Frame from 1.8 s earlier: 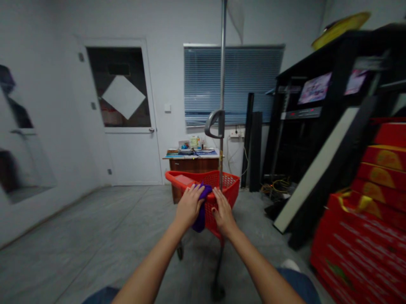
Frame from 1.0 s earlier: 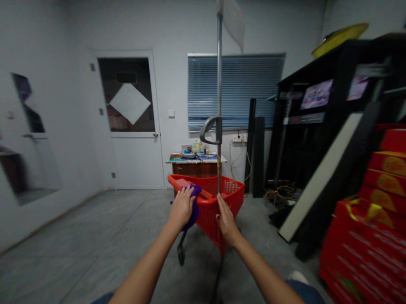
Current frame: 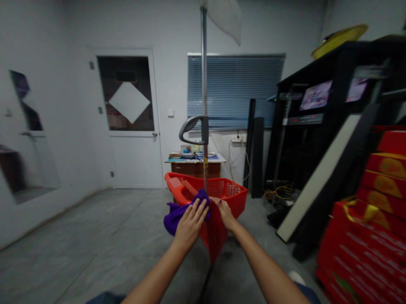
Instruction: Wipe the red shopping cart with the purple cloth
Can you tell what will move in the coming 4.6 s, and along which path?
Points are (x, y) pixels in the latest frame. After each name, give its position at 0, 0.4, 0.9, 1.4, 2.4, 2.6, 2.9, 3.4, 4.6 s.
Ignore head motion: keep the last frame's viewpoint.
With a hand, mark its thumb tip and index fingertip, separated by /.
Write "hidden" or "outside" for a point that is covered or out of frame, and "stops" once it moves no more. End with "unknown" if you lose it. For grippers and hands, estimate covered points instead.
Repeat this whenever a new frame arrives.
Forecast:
red shopping cart: (211, 205) (210, 208) (210, 210) (207, 212) (202, 215) (202, 214) (199, 214) (202, 212) (203, 206)
purple cloth: (183, 214) (183, 218) (179, 222) (178, 222) (186, 224) (174, 221) (185, 223) (178, 218) (184, 214)
left hand: (199, 218)/(209, 206) (204, 221)/(212, 211) (195, 225)/(206, 212) (192, 214)/(197, 203) (200, 207)/(195, 207) (188, 202)/(185, 200) (197, 206)/(194, 207) (192, 201)/(188, 203) (197, 198)/(195, 201)
right hand: (218, 199)/(209, 197) (217, 200)/(211, 199) (221, 204)/(215, 202) (212, 209)/(208, 205) (207, 219)/(207, 208) (207, 220)/(208, 208) (203, 220)/(204, 209) (205, 217)/(206, 206) (207, 210)/(207, 202)

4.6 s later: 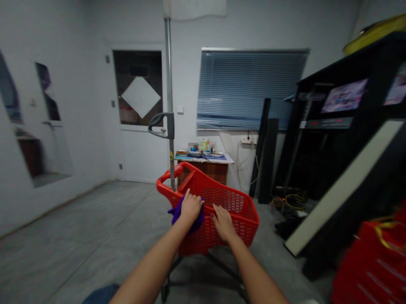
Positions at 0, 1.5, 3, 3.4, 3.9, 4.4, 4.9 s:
red shopping cart: (209, 209) (206, 204) (203, 198) (202, 199) (201, 198) (199, 197) (198, 196)
purple cloth: (188, 215) (186, 211) (200, 213) (193, 211) (208, 219) (215, 222) (208, 218)
left hand: (203, 200)/(200, 203) (197, 195)/(195, 197) (210, 199)/(207, 199) (203, 197)/(202, 197) (214, 203)/(212, 203) (220, 208)/(219, 204) (216, 205)/(215, 204)
right hand: (213, 214)/(213, 205) (223, 221)/(226, 209) (218, 214)/(219, 203) (227, 218)/(228, 207) (226, 220)/(227, 209) (223, 219)/(223, 209) (221, 217)/(221, 207)

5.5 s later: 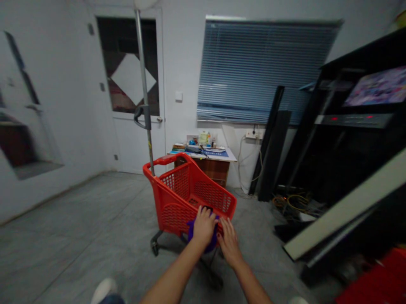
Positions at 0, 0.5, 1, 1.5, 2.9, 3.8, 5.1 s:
purple cloth: (203, 233) (187, 221) (185, 228) (188, 234) (183, 236) (173, 248) (174, 243)
left hand: (214, 217)/(214, 215) (198, 209)/(198, 205) (194, 214)/(196, 210) (193, 215)/(194, 210) (195, 217)/(194, 217) (197, 230)/(196, 230) (182, 226)/(182, 220)
right hand: (218, 233)/(220, 219) (221, 234)/(219, 222) (218, 244)/(216, 229) (222, 237)/(218, 231) (206, 235)/(208, 223) (207, 233)/(209, 220) (200, 236)/(201, 224)

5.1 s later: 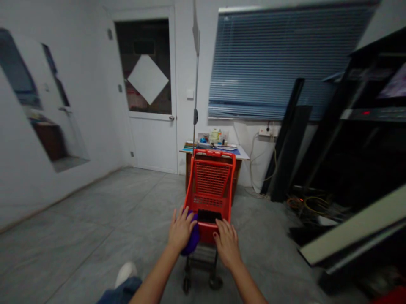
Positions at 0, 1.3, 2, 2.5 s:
purple cloth: (190, 236) (187, 231) (180, 234) (188, 237)

